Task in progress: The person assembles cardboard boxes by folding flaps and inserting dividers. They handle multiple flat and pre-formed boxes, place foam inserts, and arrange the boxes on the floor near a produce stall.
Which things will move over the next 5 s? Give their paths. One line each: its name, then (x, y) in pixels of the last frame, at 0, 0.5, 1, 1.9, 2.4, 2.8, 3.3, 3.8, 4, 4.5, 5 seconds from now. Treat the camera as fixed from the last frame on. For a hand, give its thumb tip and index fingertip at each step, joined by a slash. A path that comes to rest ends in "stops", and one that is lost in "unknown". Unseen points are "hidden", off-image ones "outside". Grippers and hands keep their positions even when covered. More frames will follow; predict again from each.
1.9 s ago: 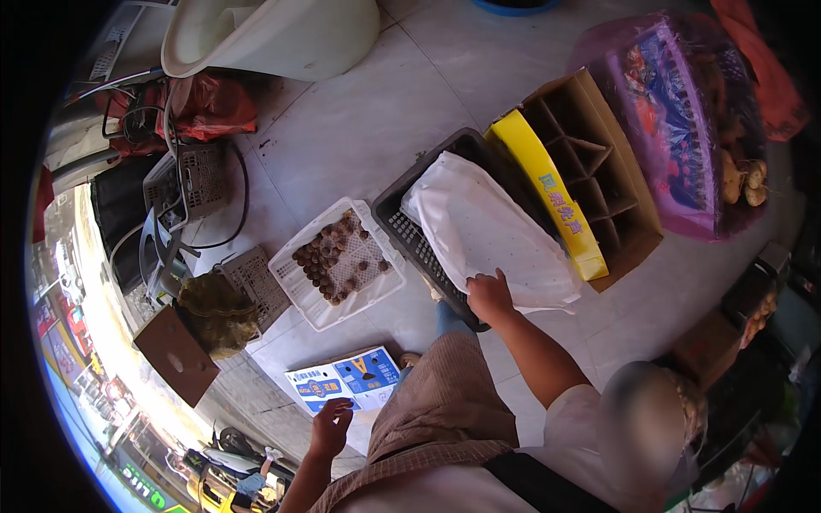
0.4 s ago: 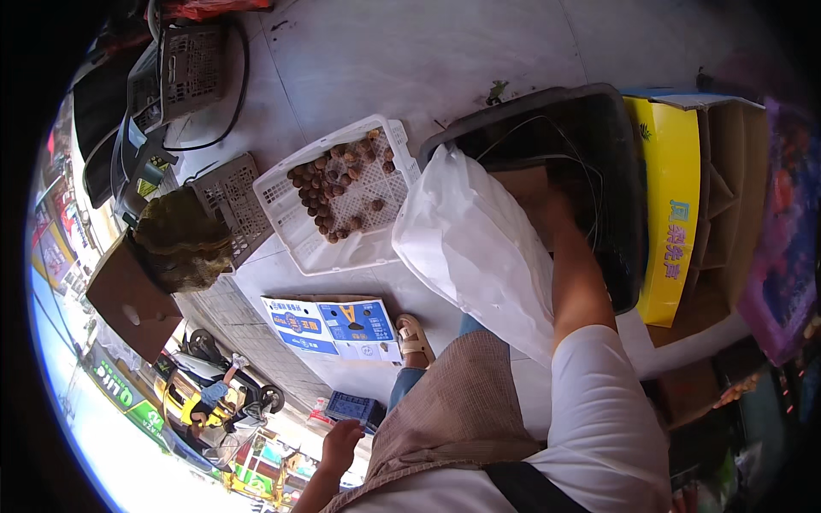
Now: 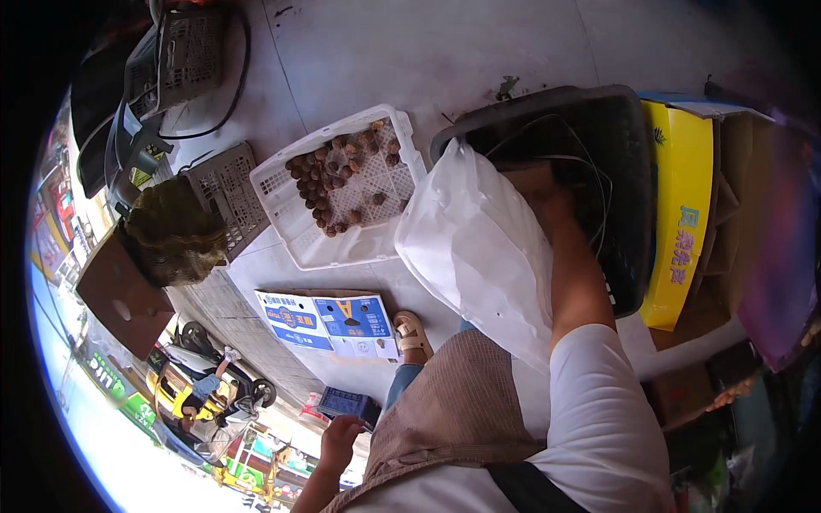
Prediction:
large white ribbed foam sheet: (475, 246) (648, 253) stops
stained cardboard scrap: (526, 183) (690, 152) (429, 318) (349, 350) stops
cardboard grid divider: (727, 212) (727, 212) (727, 212) (727, 212) (727, 212) (727, 212) (710, 202) (714, 243) (714, 252) (739, 273) (751, 332)
yellow and blue carton: (708, 221) (708, 221) (708, 221) (708, 221) (708, 221) (708, 221) (708, 221) (715, 271) (720, 291) (712, 308) (723, 314)
left hand: (356, 427)/(357, 422) (373, 430)/(376, 422) (391, 441)/(394, 434) (395, 445)/(396, 441) (413, 445)/(413, 439) (499, 472)/(493, 462) (499, 481)/(491, 473) (553, 441)/(539, 429) (667, 345)/(636, 312) (639, 330)/(630, 327) (626, 332)/(618, 304)
right hand: (527, 198)/(543, 187) (720, 215)/(735, 203) (364, 360)/(346, 316) (439, 357)/(442, 336) (668, 298)/(676, 289) (685, 271)/(690, 257) (694, 243)/(695, 243) (697, 292)/(697, 291) (695, 305)/(696, 305) (726, 353)/(731, 355) (726, 446)/(736, 444)

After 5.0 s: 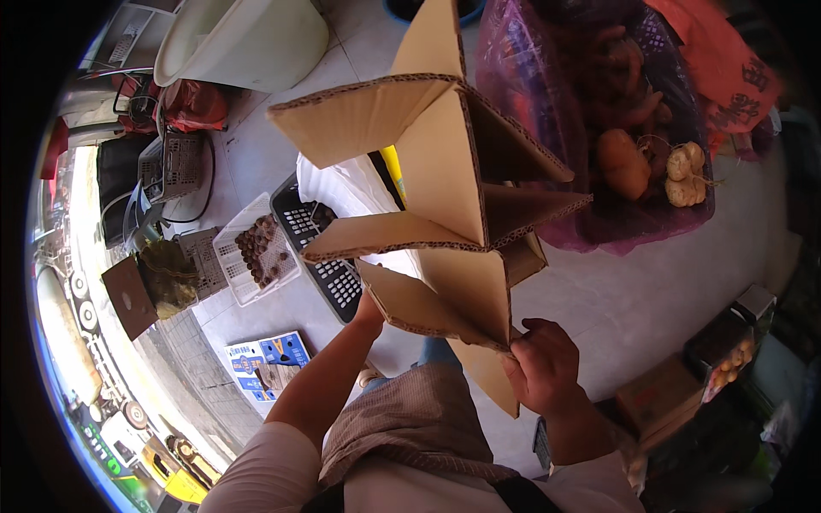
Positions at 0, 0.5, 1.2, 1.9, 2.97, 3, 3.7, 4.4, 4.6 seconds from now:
cardboard grid divider: (443, 212) (296, 268) (260, 388) (251, 363) stops
yellow and blue carton: (507, 244) (408, 186) (408, 186) (408, 186) (408, 186) (408, 186) hidden hidden hidden
left hand: (391, 284)/(390, 269) (227, 363)/(249, 334) (245, 456)/(251, 448) (320, 454)/(324, 453) (310, 447)/(315, 445) (309, 449)/(314, 447) (316, 451)/(325, 451) (150, 366)/(152, 364) (134, 338)/(137, 339)
right hand: (502, 354)/(514, 344) (328, 352)/(333, 330) (221, 407)/(220, 388) (310, 372)/(313, 357) (244, 329)/(245, 314) (238, 330)/(239, 315) (122, 337)/(112, 322) (124, 295)/(125, 292) (111, 278)/(110, 268)

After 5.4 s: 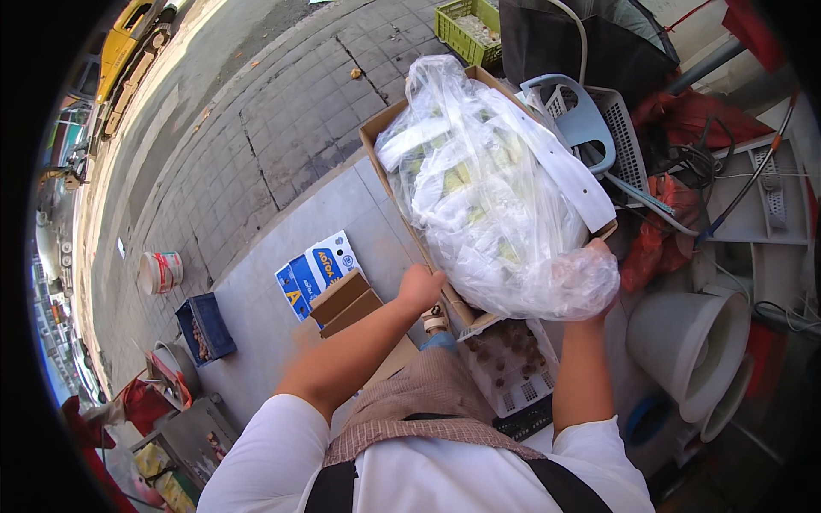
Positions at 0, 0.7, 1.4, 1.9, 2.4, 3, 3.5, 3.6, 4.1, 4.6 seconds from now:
brown cardboard box with holes: (485, 199) (478, 216) (469, 213) (365, 336) (324, 436) (400, 471) (418, 477) (421, 478) (439, 482) (439, 482)
clear plastic bag of bananas: (485, 205) (486, 222) (468, 214) (354, 357) (314, 468) (392, 495) outside outside outside (268, 485)
white perforated foam liner: (552, 156) (528, 156) (517, 149) (343, 286) (283, 436) (382, 480) (405, 485) (409, 486) (431, 490) (431, 490)
left hand: (440, 275)/(429, 285) (397, 156)/(361, 143) (345, 198)/(363, 192) (268, 423)/(278, 414) outside/(334, 512) outside outside outside outside outside
right hand: (599, 271)/(585, 254) (613, 297)/(630, 272) (588, 251)/(582, 231) (408, 284)/(394, 263) (279, 469)/(283, 462) (338, 509)/(348, 498) outside outside (245, 508)/(249, 502) (220, 477)/(223, 471)

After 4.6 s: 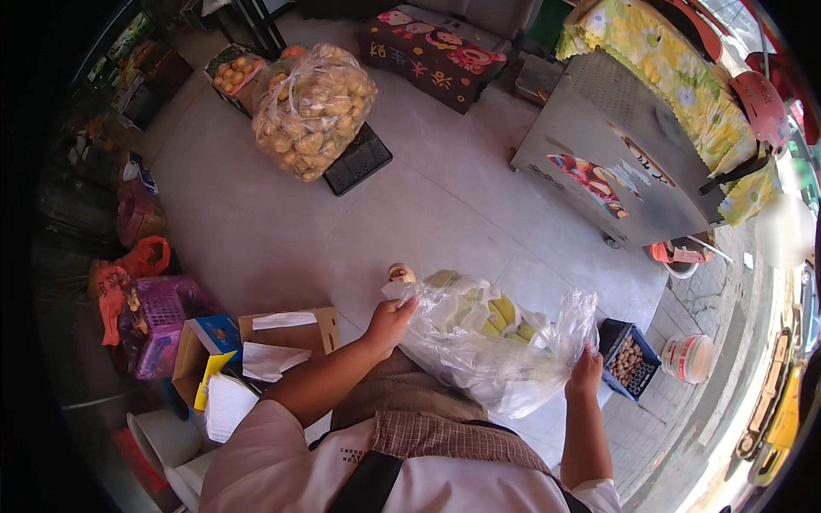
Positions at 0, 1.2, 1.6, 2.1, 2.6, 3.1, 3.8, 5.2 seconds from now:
brown cardboard box with holes: (289, 346) (289, 346) (289, 346) (289, 346) (289, 346) (289, 346) (284, 351) (258, 430)
clear plastic bag of bananas: (485, 340) (438, 213) (433, 220) stops
white perforated foam liner: (283, 321) (283, 321) (283, 321) (283, 321) (283, 321) (283, 321) (285, 322) (299, 382)
white perforated foam liner: (272, 360) (272, 360) (272, 360) (272, 360) (272, 360) (272, 360) (272, 360) (243, 346)
left hand: (411, 298)/(417, 309) (389, 220)/(383, 224) (387, 332)/(388, 336) (338, 373)/(342, 374) (381, 474)/(384, 473) (366, 402)/(374, 401) (388, 404)/(396, 405) (338, 479)/(332, 489)
right hand: (588, 337)/(581, 343) (502, 242)/(505, 240) (546, 297)/(545, 297) (456, 295)/(457, 296) (330, 301)/(334, 299) (317, 300)/(316, 295) (321, 310)/(321, 307) (305, 365)/(306, 369)

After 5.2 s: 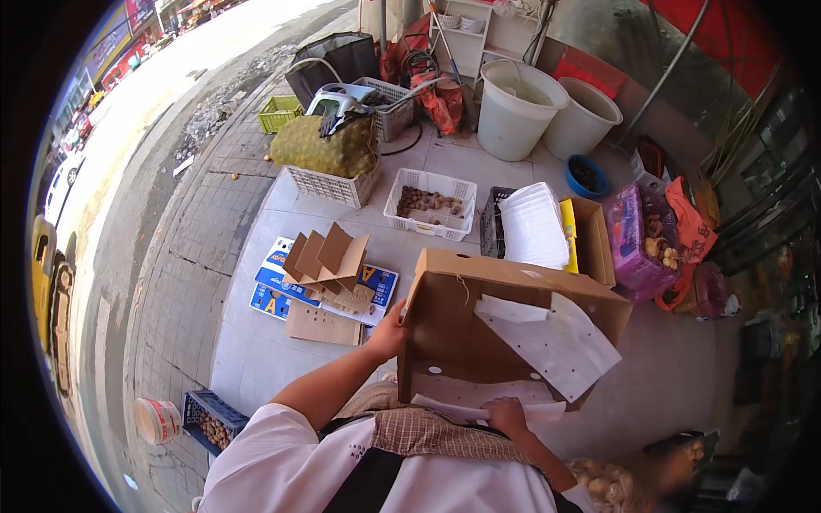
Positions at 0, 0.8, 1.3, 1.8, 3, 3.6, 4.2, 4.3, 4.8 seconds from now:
brown cardboard box with holes: (507, 336) (469, 257) (467, 332) (461, 330) (495, 322) (401, 287) (400, 254) (415, 248) (497, 209)
white perforated foam liner: (485, 404) (721, 419) (492, 354) (406, 345) (535, 374) (510, 477) (524, 372) (530, 348) (537, 263)
white perforated foam liner: (552, 340) (499, 217) (517, 312) (412, 332) (538, 334) (520, 473) (526, 357) (530, 334) (538, 255)
left hand: (408, 328)/(409, 302) (331, 271)/(346, 255) (366, 303)/(381, 283) (360, 279)/(367, 277) (437, 343)/(444, 325) (325, 266)/(329, 257) (352, 251)/(355, 251) (374, 248)/(376, 249) (462, 260)/(460, 262)
right hand: (486, 416)/(484, 409) (715, 440)/(718, 436) (526, 385)/(536, 373) (450, 396)/(459, 383) (579, 396)/(566, 380) (523, 488)/(557, 492) (538, 373)/(554, 371) (545, 348)/(558, 347) (554, 249)/(568, 251)

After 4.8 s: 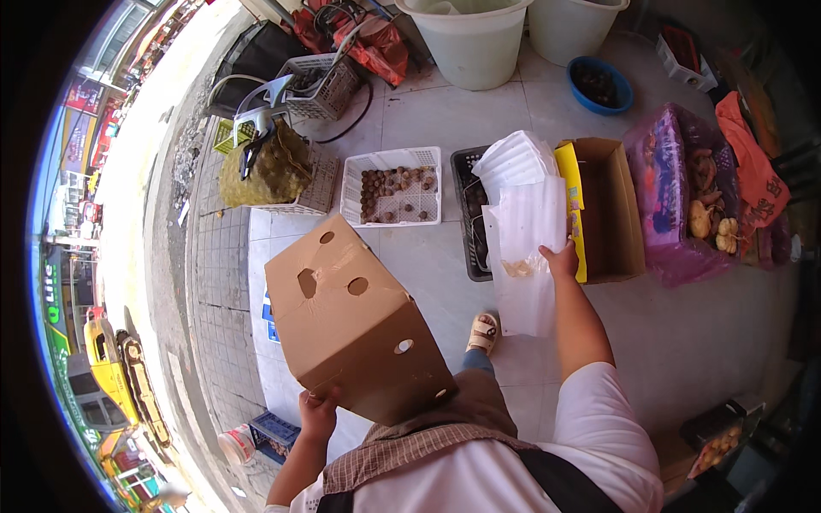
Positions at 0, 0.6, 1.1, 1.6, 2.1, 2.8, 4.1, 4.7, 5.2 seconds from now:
brown cardboard box with holes: (357, 321) (364, 290) (333, 304) (217, 370) (191, 364) (205, 307) (367, 211) (507, 292) (510, 299)
white perforated foam liner: (526, 256) (515, 200) stops
white perforated foam liner: (529, 239) (515, 188) stops
knife with wooden handle: hidden hidden hidden hidden (235, 163) (256, 164) (450, 172) (587, 317) (582, 348)
left hand: (337, 390)/(340, 387) (364, 385)/(366, 376) (284, 359)/(318, 347) (225, 409)/(227, 398) (186, 395)/(192, 392) (164, 342)/(172, 351) (328, 269)/(343, 260) (465, 340)/(475, 336) (466, 347)/(476, 343)
right hand: (538, 250)/(563, 243) (523, 271)/(530, 266) (399, 281)/(390, 273) (329, 326)/(333, 316) (264, 167)/(268, 165) (260, 144)/(264, 143) (496, 218)/(476, 214) (587, 342)/(576, 334) (576, 369)/(571, 359)

